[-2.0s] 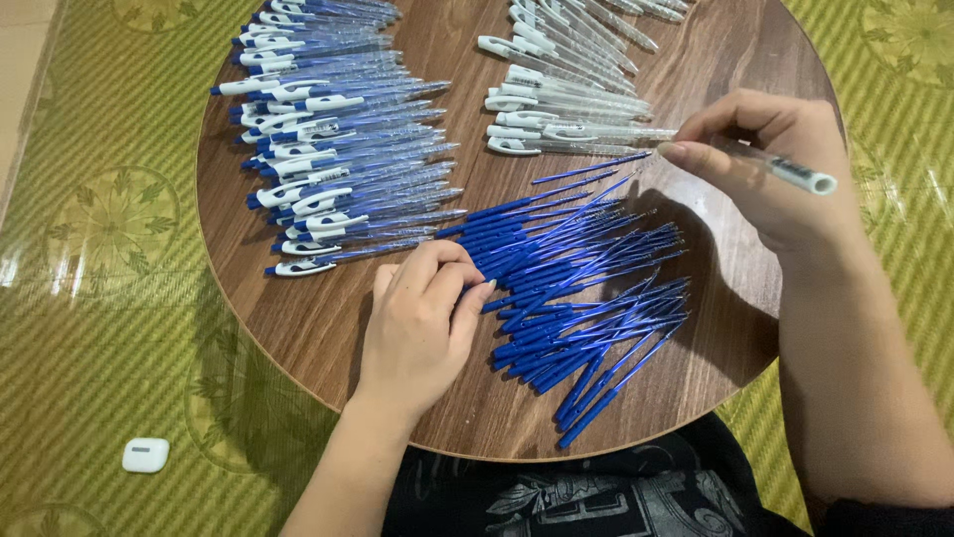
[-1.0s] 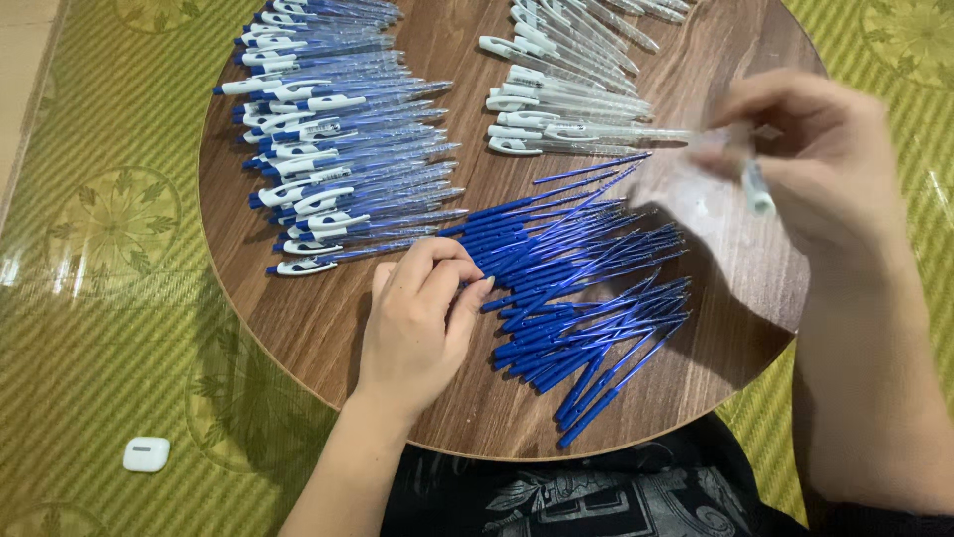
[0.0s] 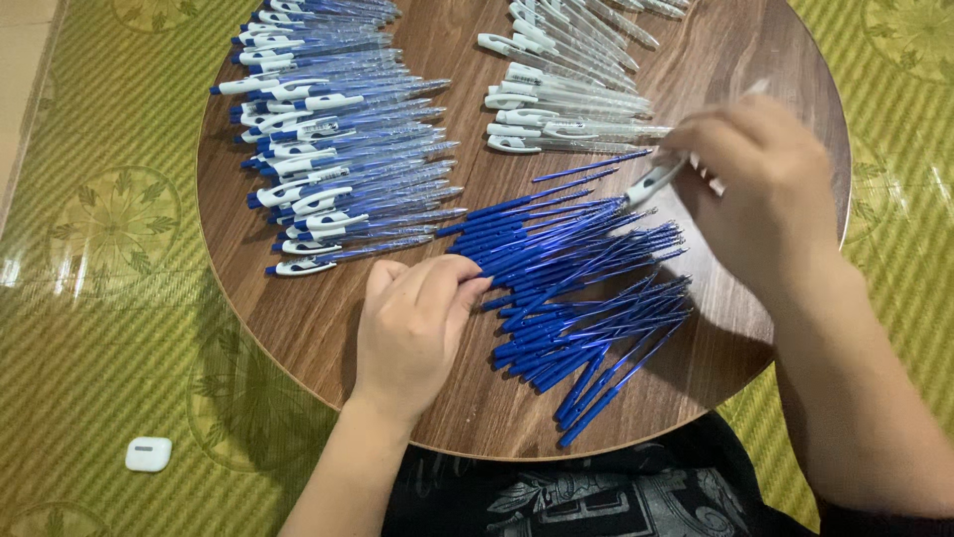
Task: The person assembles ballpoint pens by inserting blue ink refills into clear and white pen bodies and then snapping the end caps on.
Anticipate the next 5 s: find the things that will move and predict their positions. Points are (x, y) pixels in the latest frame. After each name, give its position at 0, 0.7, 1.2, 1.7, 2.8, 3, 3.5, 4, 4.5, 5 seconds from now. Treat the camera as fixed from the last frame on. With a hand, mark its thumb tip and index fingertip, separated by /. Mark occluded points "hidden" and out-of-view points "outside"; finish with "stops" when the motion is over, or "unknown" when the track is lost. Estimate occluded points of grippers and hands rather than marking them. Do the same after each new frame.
clear and white pen body: (686, 151) (582, 280) (372, 179) hidden hidden hidden hidden hidden hidden hidden
blue ink refill: (549, 245) (571, 283) (364, 179) hidden hidden hidden hidden hidden hidden hidden
clear and white pen body: (614, 130) (614, 130) (614, 131) (615, 132) (678, 97) (688, 92) (691, 94) (666, 103) (612, 140) (583, 157)
blue ink refill: (541, 194) (541, 194) (541, 194) (541, 194) (552, 185) (545, 153) (544, 144) (556, 148) (594, 142) (575, 157)
left hand: (485, 279)/(477, 282) (508, 295)/(499, 303) (270, 184)/(284, 182) (220, 117)/(220, 163) (512, 203)/(489, 210) (489, 179)/(476, 188) (483, 172)/(470, 178) (494, 180)/(478, 183) (509, 133)/(524, 133) (541, 163)/(525, 129)
right hand: (674, 147)/(673, 155) (572, 272)/(559, 265) (586, 208)/(570, 146) (609, 141)/(601, 122) (677, 112)/(671, 90) (680, 101)/(674, 86) (683, 109)/(678, 90) (652, 118)/(644, 103) (598, 147)/(587, 137) (568, 159)/(568, 149)

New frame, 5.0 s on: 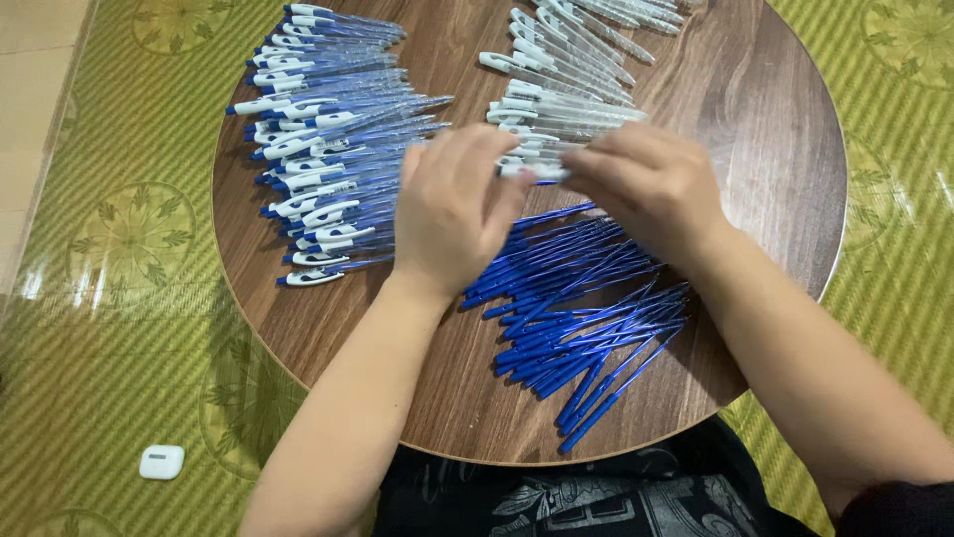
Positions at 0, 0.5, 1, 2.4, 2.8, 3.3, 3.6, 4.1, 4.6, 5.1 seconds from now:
clear and white pen body: (578, 169) (367, 134) hidden hidden hidden hidden hidden hidden hidden hidden
blue ink refill: (569, 169) (359, 136) hidden hidden hidden hidden hidden hidden hidden hidden
clear and white pen body: hidden (577, 152) (578, 155) (666, 111) (635, 128) (593, 145) (586, 146) (589, 153) stops
blue ink refill: (531, 220) (531, 220) (531, 220) (516, 169) (529, 170) (575, 149) (577, 146) (578, 154) stops
left hand: (538, 174)/(522, 142) (335, 152)/(338, 143) (404, 151)/(402, 137) (454, 200)/(444, 209) (461, 193)/(440, 198) (524, 166)/(501, 163) (498, 149)/(498, 143) (504, 155)/(501, 181) (496, 137)/(501, 200) (493, 142)/(499, 202)
right hand: (565, 170)/(565, 161) (602, 148)/(600, 124) (597, 171)/(586, 149) (677, 111)/(691, 98) (648, 119)/(660, 103) (595, 133)/(620, 135) (585, 152)/(604, 138) (607, 147)/(626, 144) (629, 116)/(642, 158) (606, 134)/(629, 159)

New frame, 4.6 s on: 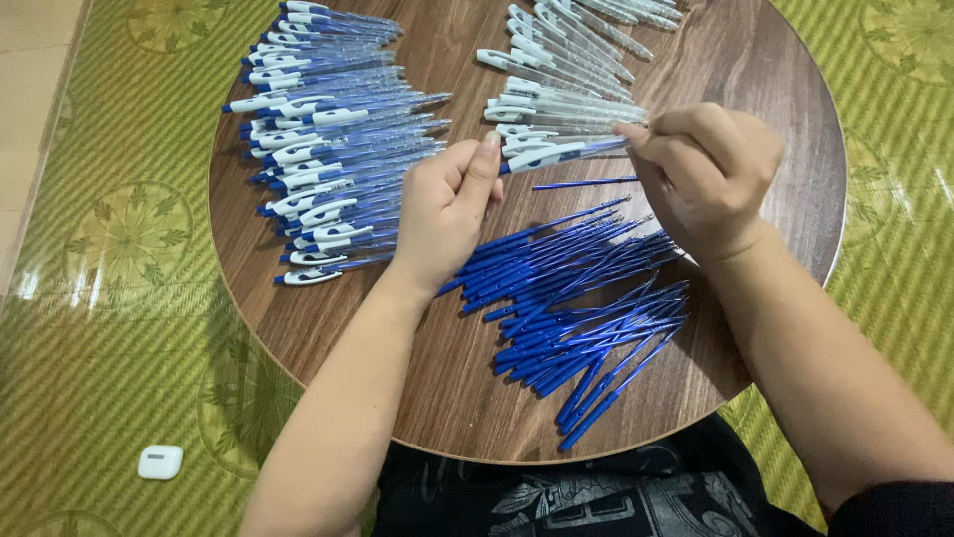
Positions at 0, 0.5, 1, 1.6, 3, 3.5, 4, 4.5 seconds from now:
clear and white pen body: (586, 148) (583, 153) (576, 157) (570, 162) (572, 168) (569, 168) (569, 168) (550, 153)
blue ink refill: (577, 149) (574, 154) (568, 158) (564, 162) (565, 167) (563, 168) (563, 167) (541, 154)
left hand: (494, 135)/(500, 199) (492, 141)/(497, 200) (484, 152)/(478, 186) (481, 148)/(472, 189) (487, 150)/(475, 196) (480, 142)/(464, 204) (477, 138)/(458, 197) (494, 160)/(517, 167)
right hand: (628, 114)/(642, 155) (605, 131)/(629, 157) (578, 148)/(598, 144) (595, 161)/(593, 153) (596, 161)/(594, 172) (584, 167)/(590, 171) (580, 174)/(593, 163) (609, 128)/(588, 135)

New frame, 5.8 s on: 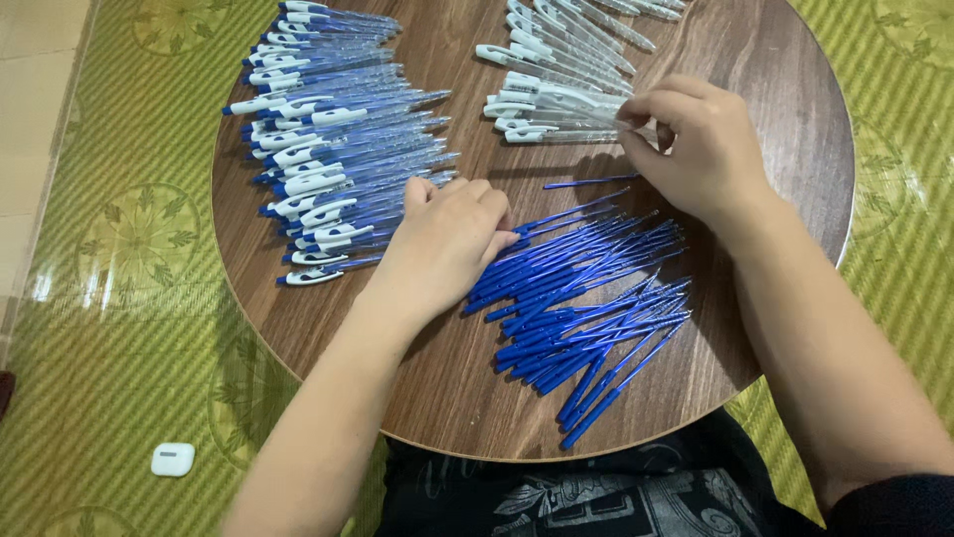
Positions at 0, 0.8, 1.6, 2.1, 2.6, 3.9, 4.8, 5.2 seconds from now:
clear and white pen body: (604, 115) (629, 191) (617, 201) (618, 199) (677, 136) (597, 140) (597, 144) (600, 147)
thin blue ink tube: (599, 180) (595, 179) (573, 186) (570, 184) (579, 174) (592, 140) (597, 144) (604, 145)
blue end cap: (507, 234) (512, 154) (524, 197) (526, 196) hidden (503, 159) (517, 164) (520, 172)
left hand: (513, 239)/(489, 236) (515, 138)/(509, 104) (523, 200)/(531, 198) (525, 198)/(532, 193) (511, 198)/(531, 181) (517, 134)/(516, 107) (512, 137)/(522, 199) (513, 139)/(513, 207)
right hand: (625, 127)/(624, 121) (601, 179)/(599, 168) (599, 179)/(589, 169) (600, 176)/(589, 171) (644, 113)/(660, 83) (581, 147)/(585, 135) (606, 123)/(600, 126) (611, 120)/(609, 126)

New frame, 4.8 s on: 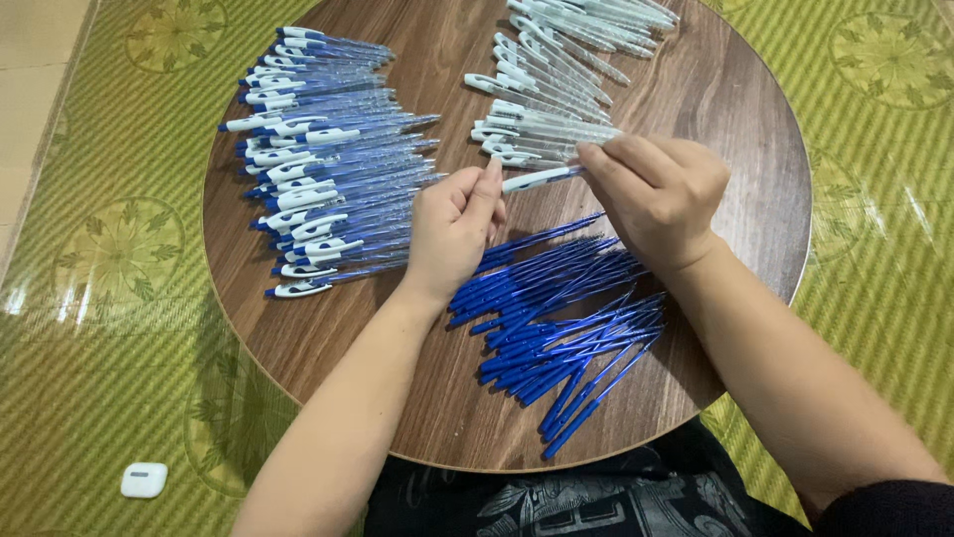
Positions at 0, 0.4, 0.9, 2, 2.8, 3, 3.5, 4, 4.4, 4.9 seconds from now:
clear and white pen body: (577, 170) (580, 172) (571, 170) (563, 193) (494, 158) (334, 76) (322, 73) hidden hidden hidden
thin blue ink tube: (575, 170) (581, 171) (571, 170) (563, 193) (494, 158) (342, 76) (328, 73) hidden hidden hidden
bunch of clear pen bodies: (559, 79) (559, 79) (559, 79) (559, 79) (559, 79) (559, 79) (559, 79) (545, 81) (547, 81) (531, 99)
left hand: (499, 162)/(508, 218) (500, 164)/(500, 226) (488, 162)/(493, 218) (493, 175)/(496, 185) (462, 160)/(462, 158) (337, 91)/(324, 75) (302, 81)/(299, 79) (370, 85)/(366, 92) (516, 150)/(515, 117) (510, 169)/(520, 143)
right hand: (585, 152)/(580, 153) (589, 149)/(588, 154) (566, 160)/(567, 156) (553, 202)/(560, 183) (578, 163)/(560, 143) (577, 153)/(568, 127) (605, 101)/(587, 82) (597, 29)/outside (607, 79)/(603, 40) (602, 95)/(589, 57)

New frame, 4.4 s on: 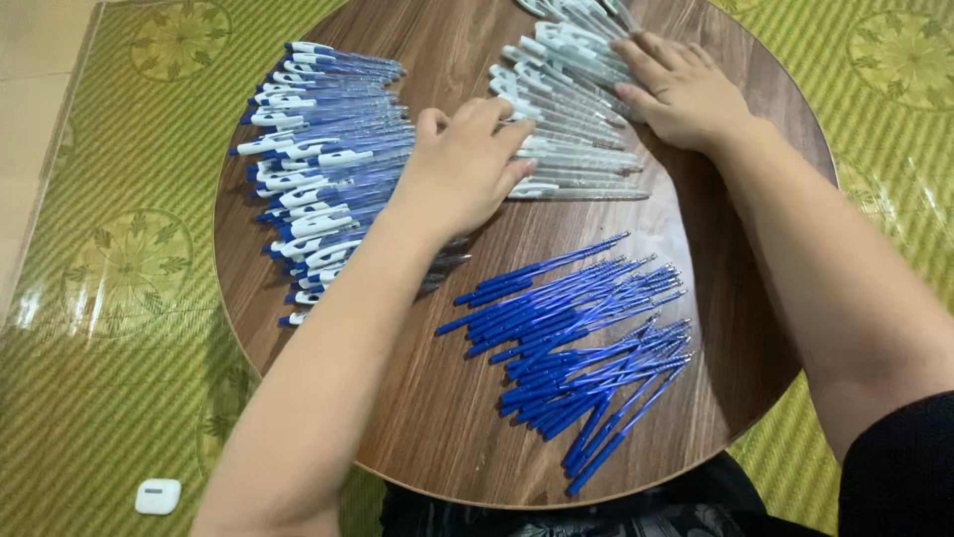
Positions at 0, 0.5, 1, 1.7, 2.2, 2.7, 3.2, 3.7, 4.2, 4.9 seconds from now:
bunch of clear pen bodies: (574, 112) (553, 127) (542, 108) (573, 137) (557, 126) stops
clear and white pen body: hidden hidden hidden (677, 87) (694, 91) (654, 115) (598, 146) (590, 157) (570, 172) (362, 139)
blue ink refill: hidden hidden hidden (554, 252) (548, 242) (518, 174) (551, 170) (573, 159) (561, 173) (355, 140)
left hand: (528, 164)/(527, 129) (522, 183)/(532, 154) (520, 177)/(533, 148) (530, 213)/(526, 212) (517, 258)/(496, 247) (467, 200)/(455, 207) (497, 204)/(482, 197) (504, 162)/(501, 164) (527, 172)/(512, 136) (320, 157)/(322, 153)
right hand: (620, 84)/(615, 42) (617, 102)/(601, 62) (547, 15)/outside (692, 60)/(666, 36) (713, 114)/(715, 95) (661, 111)/(662, 98) (588, 154)/(592, 142) (584, 156)/(579, 146) (573, 162)/(568, 155) (674, 121)/(662, 95)

